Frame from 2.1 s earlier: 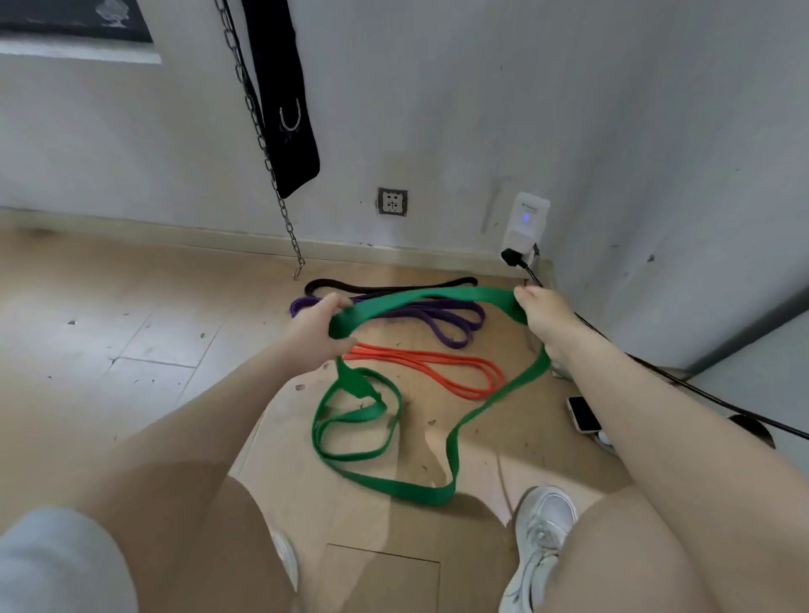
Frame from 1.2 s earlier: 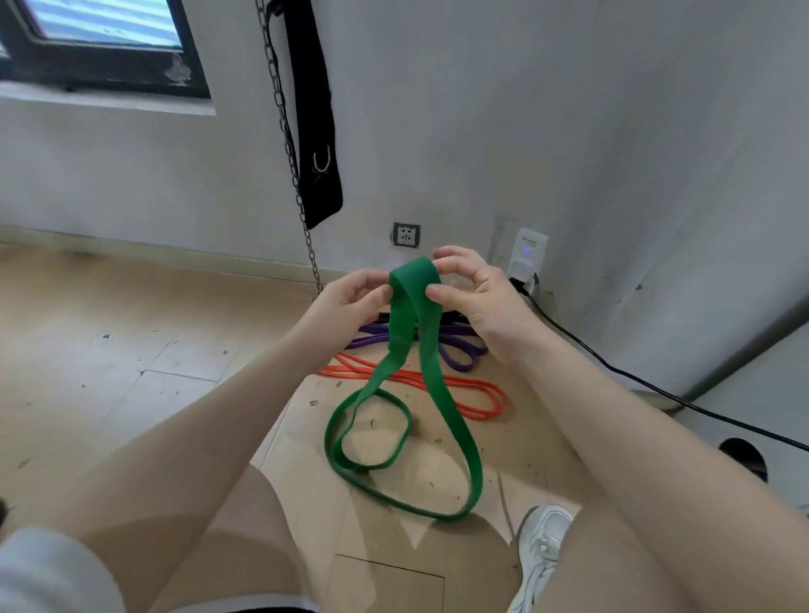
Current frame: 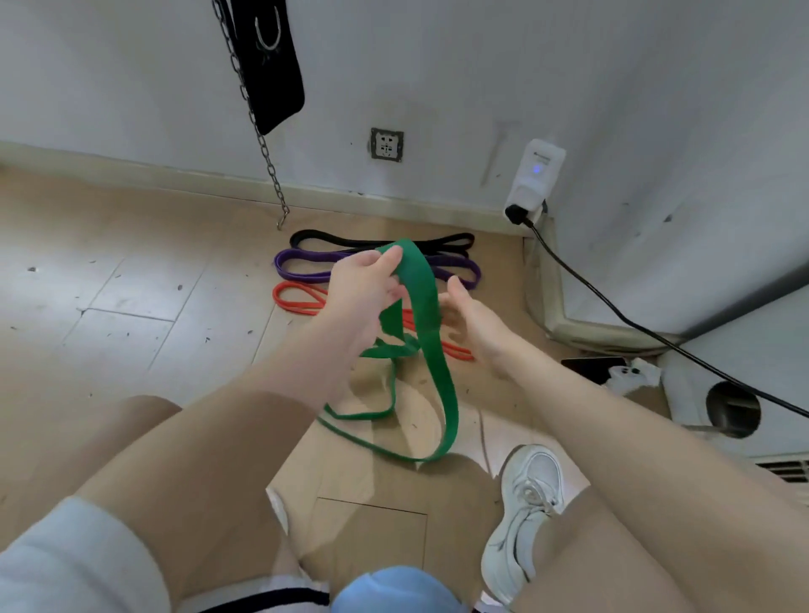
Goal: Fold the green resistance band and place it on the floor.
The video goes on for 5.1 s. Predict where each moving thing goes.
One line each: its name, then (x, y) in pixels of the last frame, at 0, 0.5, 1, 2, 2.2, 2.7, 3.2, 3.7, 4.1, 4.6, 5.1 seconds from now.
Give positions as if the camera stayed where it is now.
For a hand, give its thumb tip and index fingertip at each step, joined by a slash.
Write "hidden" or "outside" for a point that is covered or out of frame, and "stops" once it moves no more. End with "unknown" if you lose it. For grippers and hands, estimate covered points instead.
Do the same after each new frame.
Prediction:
green resistance band: (432, 348) (434, 338) (405, 401) (389, 368) (387, 338) (438, 101) outside outside (429, 93) (386, 118) (352, 141)
left hand: (398, 249)/(403, 255) (342, 209)/(356, 218) (366, 314)/(371, 317) (384, 373)/(391, 366) (379, 328)/(388, 320) unknown
right hand: (434, 281)/(410, 302) (453, 222)/(441, 202) (482, 332)/(487, 342) (413, 379)/(394, 358) (390, 354)/(381, 311) outside unknown

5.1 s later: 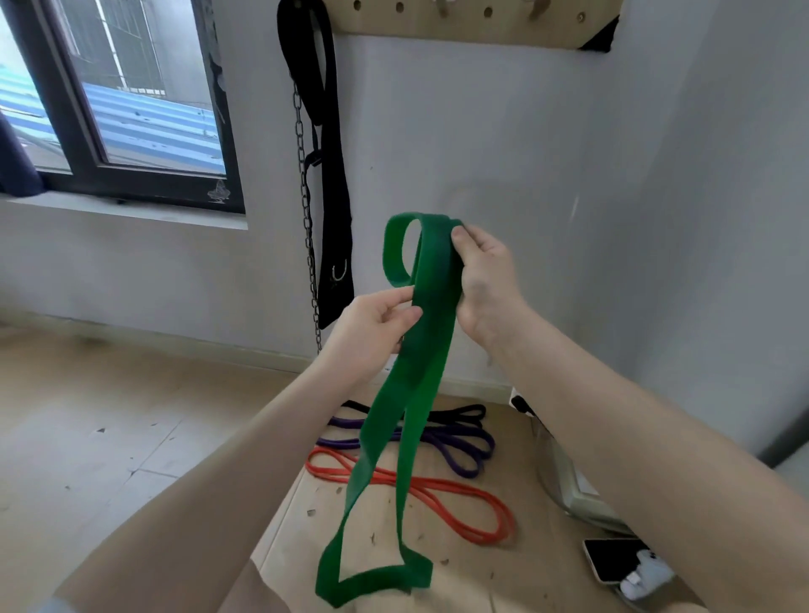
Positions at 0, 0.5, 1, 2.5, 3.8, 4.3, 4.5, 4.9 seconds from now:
green resistance band: (415, 373) (446, 421) (436, 367) (446, 390) (429, 462) (387, 484) (376, 490) (411, 476)
left hand: (418, 307)/(430, 284) (432, 344)/(434, 332) (391, 349)/(387, 353) (420, 413)/(429, 382) (407, 399)/(407, 381) (377, 415)/(364, 402) (366, 409)/(352, 397) (392, 411)/(395, 392)
right hand: (453, 230)/(437, 227) (471, 286)/(438, 305) (441, 397)/(432, 356) (468, 427)/(463, 403) (503, 511)/(501, 508) (516, 497)/(505, 465) (556, 510)/(535, 456) (533, 525)/(540, 499)

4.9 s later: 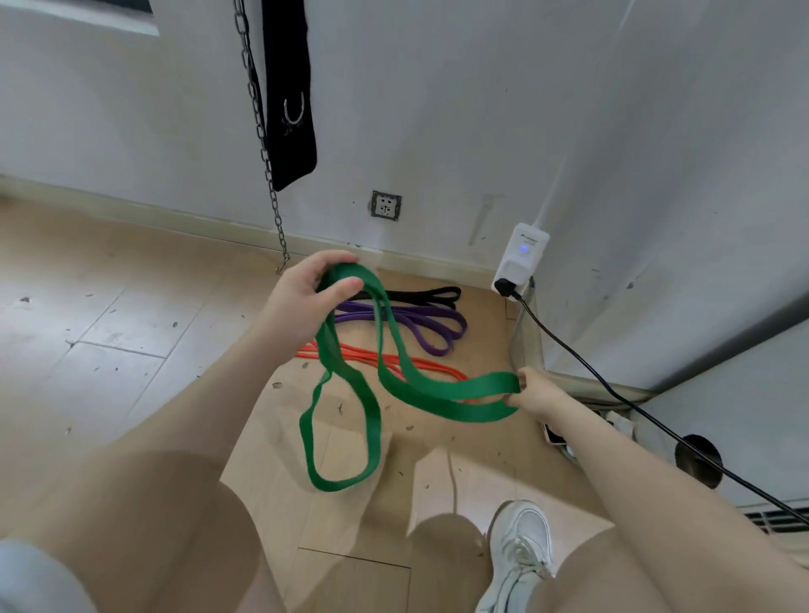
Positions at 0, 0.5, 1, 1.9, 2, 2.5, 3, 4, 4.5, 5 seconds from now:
green resistance band: (379, 354) (385, 370) (392, 256) (387, 363) (388, 362) (479, 393) (361, 383) (335, 413) (343, 422) (343, 418)
left hand: (357, 281)/(362, 258) (403, 294)/(411, 267) (377, 286)/(373, 240) (416, 271)/(396, 255) (420, 270)/(399, 255) (493, 271)/(467, 274) (325, 348)/(309, 357) (303, 381)/(301, 368) (382, 455)/(402, 430) (386, 440)/(394, 441)
right hand: (504, 401)/(513, 378) (395, 313)/(398, 271) (431, 257)/(426, 241) (413, 294)/(404, 260) (411, 303)/(402, 250) (474, 352)/(487, 333) (363, 390)/(366, 383) (384, 398)/(386, 390) (445, 421)/(447, 425) (445, 405)/(447, 408)

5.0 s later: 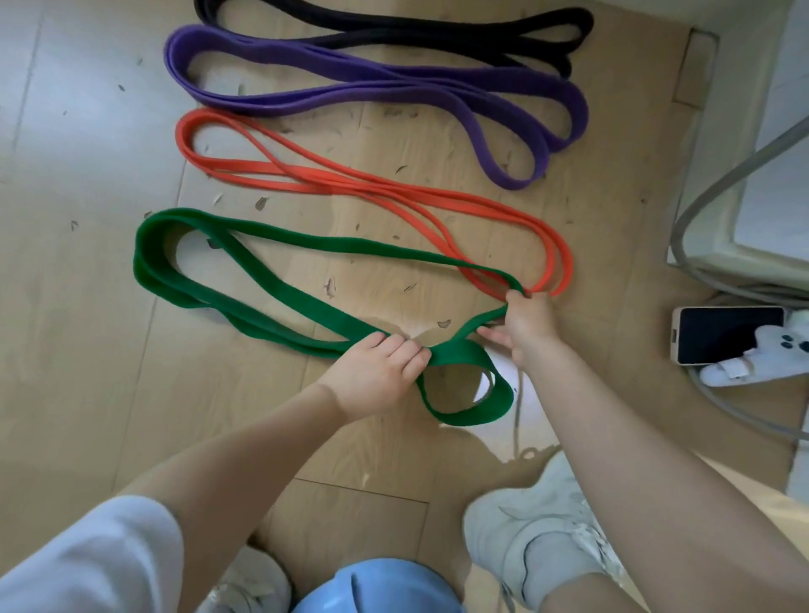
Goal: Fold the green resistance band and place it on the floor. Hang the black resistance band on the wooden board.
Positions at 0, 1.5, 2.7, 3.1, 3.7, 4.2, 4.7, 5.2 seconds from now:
green resistance band: (329, 316) (354, 292) (375, 302) stops
left hand: (400, 366)/(415, 354) (289, 306)/(307, 289) outside outside unknown
right hand: (509, 296)/(509, 294) (453, 333)/(441, 312) outside outside unknown

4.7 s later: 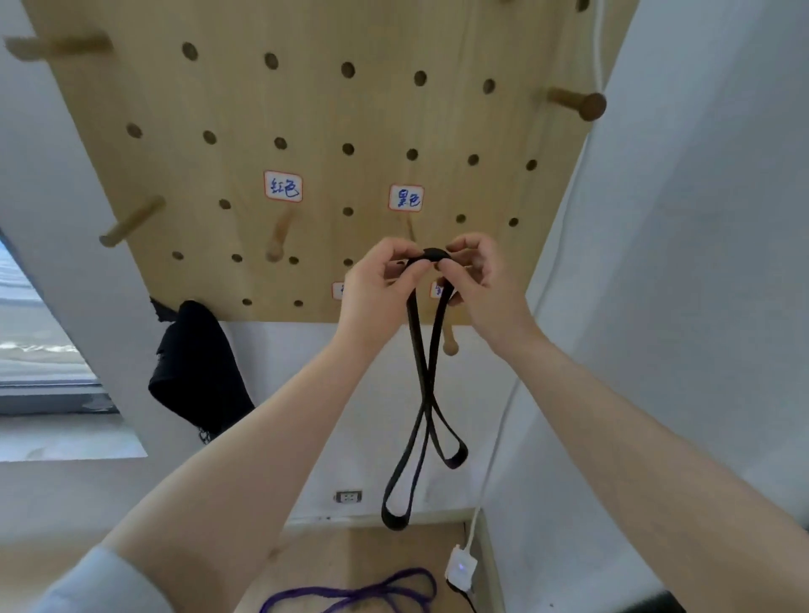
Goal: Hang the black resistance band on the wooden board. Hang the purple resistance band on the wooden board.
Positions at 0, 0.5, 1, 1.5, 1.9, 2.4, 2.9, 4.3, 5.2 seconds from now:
black resistance band: (427, 392) (395, 325) (396, 296) stops
purple resistance band: (354, 594) (354, 594) (354, 594) (354, 594) (354, 594) (353, 574) (337, 580) (321, 432) (469, 428)
left hand: (424, 262)/(425, 256) (398, 218)/(398, 214) (369, 275)/(366, 262) (184, 577)/(194, 568) outside outside (276, 579)/(274, 562) (303, 300)/(308, 284) (450, 329)/(451, 320)
right hand: (436, 257)/(444, 249) (415, 220)/(416, 217) (426, 250)/(429, 236) (218, 550)/(220, 566) outside (273, 597)/(271, 594) (297, 562)/(288, 550) (323, 301)/(329, 291) (462, 324)/(462, 318)

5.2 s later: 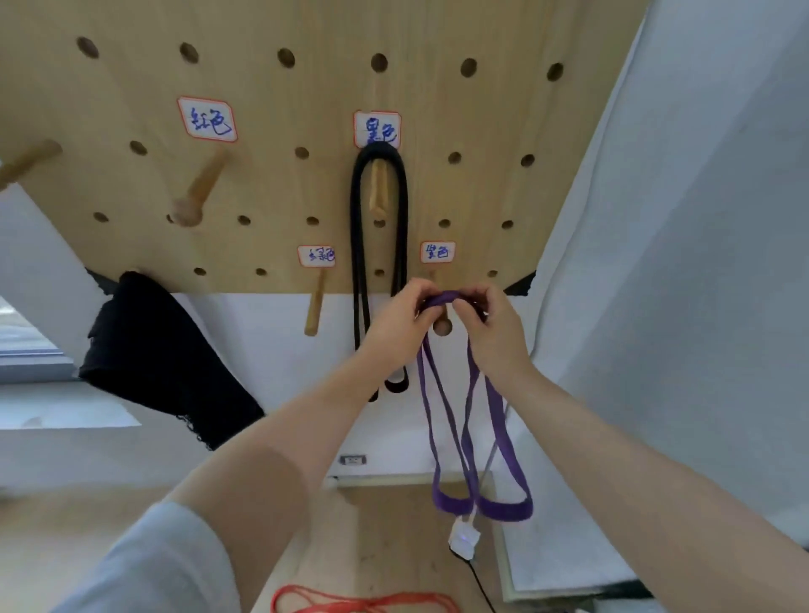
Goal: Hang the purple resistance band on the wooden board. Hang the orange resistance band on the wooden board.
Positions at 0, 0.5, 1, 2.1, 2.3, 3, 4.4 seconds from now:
purple resistance band: (465, 417) (438, 387) (448, 385) stops
orange resistance band: (364, 603) (364, 603) (364, 603) (364, 603) (336, 603) (261, 565) (145, 371)
left hand: (440, 303)/(443, 291) (420, 285)/(419, 274) (360, 401)/(367, 391) outside outside (244, 570)/(233, 564) (130, 173)/(138, 158)
right hand: (455, 298)/(456, 290) (443, 279)/(444, 274) (417, 394)/(419, 389) (283, 590)/(284, 574) (280, 595)/(284, 588) (248, 560)/(244, 553) (166, 170)/(168, 166)

